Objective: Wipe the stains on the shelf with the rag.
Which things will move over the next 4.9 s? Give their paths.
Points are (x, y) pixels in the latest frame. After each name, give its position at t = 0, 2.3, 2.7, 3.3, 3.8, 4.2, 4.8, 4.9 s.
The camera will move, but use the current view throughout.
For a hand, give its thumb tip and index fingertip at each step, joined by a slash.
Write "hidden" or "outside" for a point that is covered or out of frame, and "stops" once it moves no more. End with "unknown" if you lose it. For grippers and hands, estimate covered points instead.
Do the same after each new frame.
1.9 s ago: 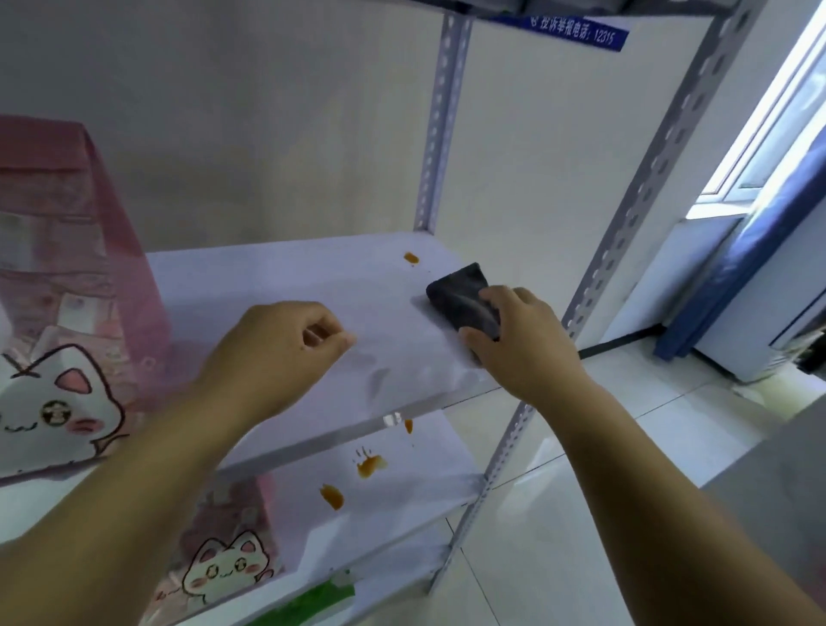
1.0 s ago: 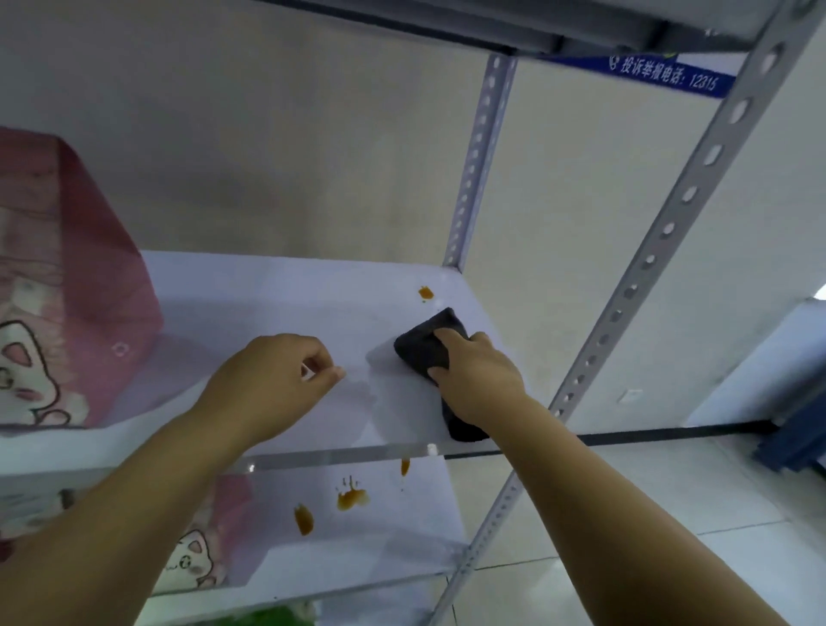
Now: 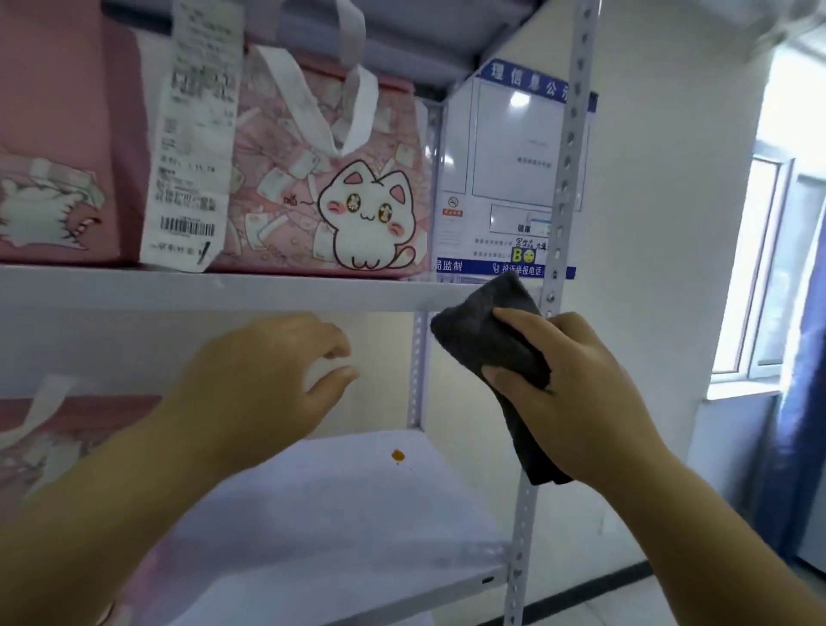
dark gray rag: (497, 351) (489, 270) (496, 273) (506, 277) (504, 292) (447, 425) (405, 531) (400, 516)
right hand: (487, 363)/(494, 302) (489, 270)/(475, 272) unknown

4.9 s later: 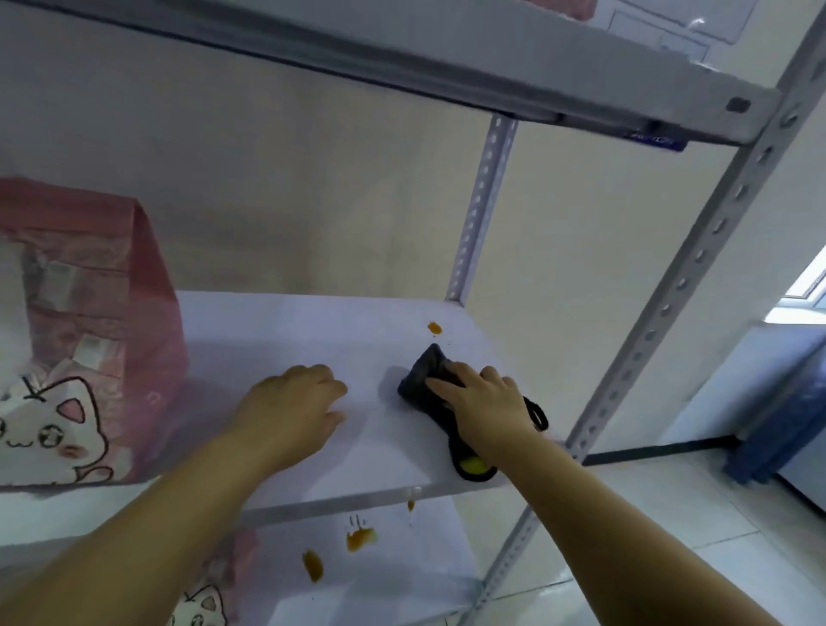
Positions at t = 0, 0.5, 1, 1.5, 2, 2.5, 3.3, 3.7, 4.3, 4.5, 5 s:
dark gray rag: (439, 395) (447, 328) (422, 330) (415, 327) (414, 339) (437, 388) (408, 624) outside (355, 601) (336, 562) (311, 594)
left hand: (347, 404)/(347, 383) (354, 372)/(344, 373) (356, 368)/(345, 369) (354, 370)/(348, 366) (350, 373)/(346, 370) (326, 419)/(319, 414) outside outside outside outside outside
right hand: (451, 402)/(426, 372) (459, 336)/(445, 314) (435, 332)/(416, 313) (423, 325)/(406, 312) (426, 340)/(407, 323) (450, 393)/(431, 366) outside/(401, 586) outside (367, 600)/(352, 576) (347, 559)/(334, 532) (321, 597)/(297, 586)

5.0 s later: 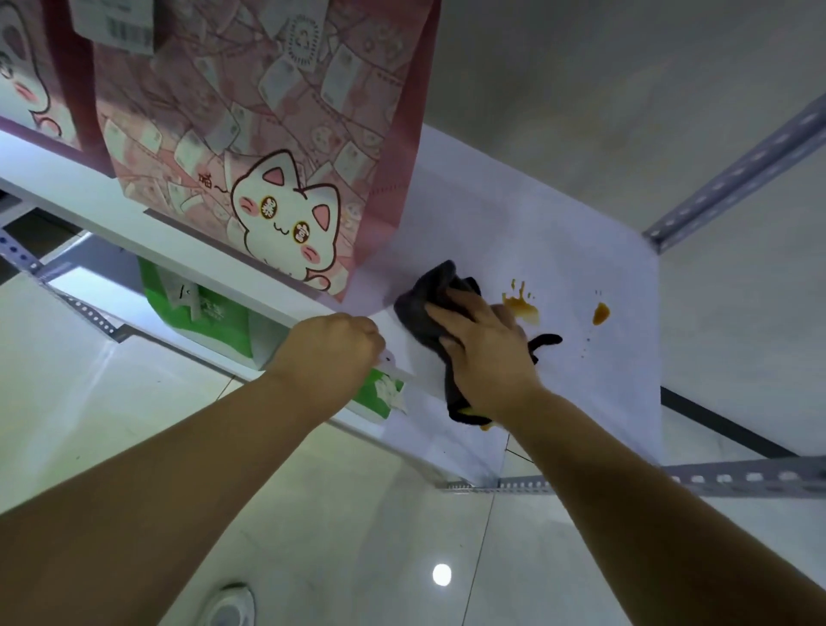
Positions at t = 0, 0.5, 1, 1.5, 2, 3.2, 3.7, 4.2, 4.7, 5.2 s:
dark gray rag: (436, 320) (438, 319) (523, 282) (533, 290) (611, 347) (581, 335) (508, 411) (470, 546) (452, 507) (453, 449)
left hand: (372, 343)/(380, 337) (385, 340)/(386, 330) (422, 339)/(418, 330) (412, 336)/(405, 333) (443, 334)/(441, 310) (424, 327)/(442, 313) (407, 368)/(414, 359) (394, 539)/(395, 515) (398, 498)/(397, 485) (392, 450)/(398, 449)
right hand: (447, 331)/(425, 301) (451, 339)/(431, 298) (524, 287)/(528, 256) (538, 299)/(538, 264) (615, 358)/(630, 322) (594, 351)/(599, 315) (514, 435)/(511, 396) (484, 558)/(469, 518) (460, 512)/(456, 490) (456, 460)/(464, 434)

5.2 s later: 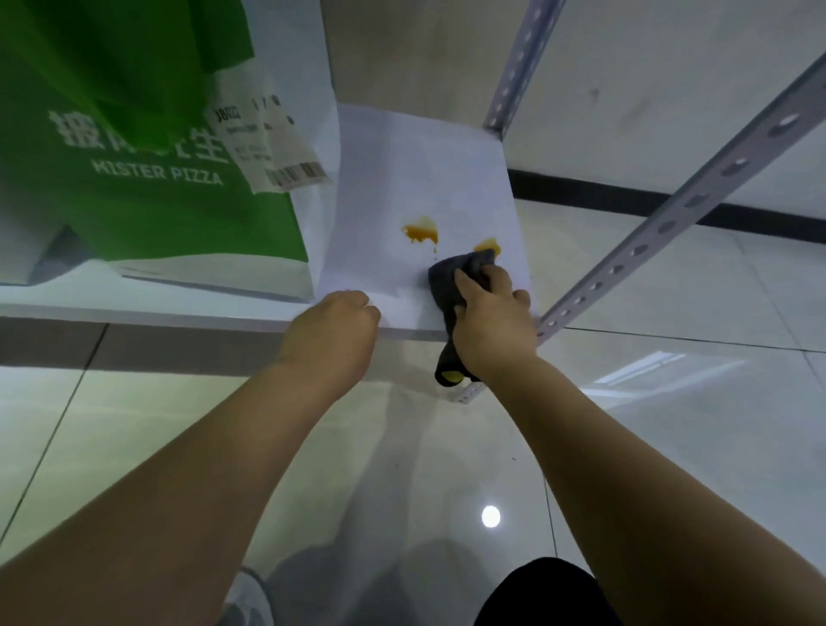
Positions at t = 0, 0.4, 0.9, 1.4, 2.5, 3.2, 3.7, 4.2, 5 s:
dark gray rag: (452, 297) (444, 293) (467, 234) (448, 228) (466, 241) (439, 282) (449, 328) (415, 352) outside
left hand: (350, 331)/(361, 328) (354, 315)/(361, 318) (362, 309)/(364, 315) (366, 312)/(367, 317) (344, 339)/(360, 332) (345, 329)/(365, 319) (342, 349)/(352, 346) (291, 408)/(275, 380) outside
right hand: (464, 310)/(461, 266) (448, 305)/(448, 274) (470, 231)/(473, 206) (451, 228)/(460, 197) (471, 251)/(471, 212) (453, 291)/(441, 249) (463, 336)/(437, 303) (430, 356)/(391, 320) outside

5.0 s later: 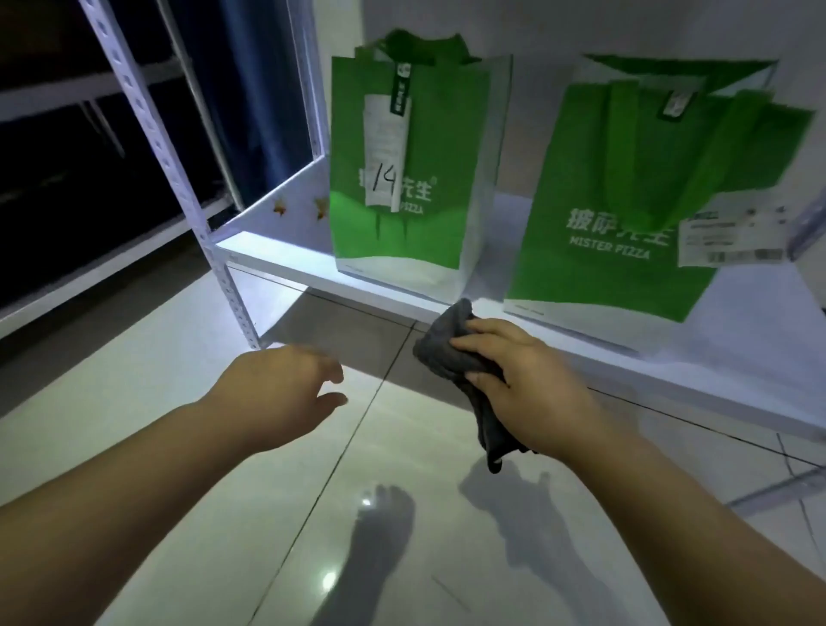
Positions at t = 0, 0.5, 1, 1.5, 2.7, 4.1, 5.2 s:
dark gray rag: (462, 361) (244, 239) (256, 222) (294, 237) (296, 196) (262, 218) (247, 248)
left hand: (352, 389)/(349, 369) (142, 242)/(151, 238) (180, 179)/(127, 112) (182, 201)/(143, 131) (191, 194)/(146, 127) (192, 195)/(155, 129) (163, 200)/(155, 149)
right hand: (471, 367)/(447, 335) (243, 243)/(240, 222) (257, 227)/(258, 217) (295, 249)/(306, 219) (299, 195)/(296, 184) (261, 214)/(248, 205) (261, 248)/(241, 251)

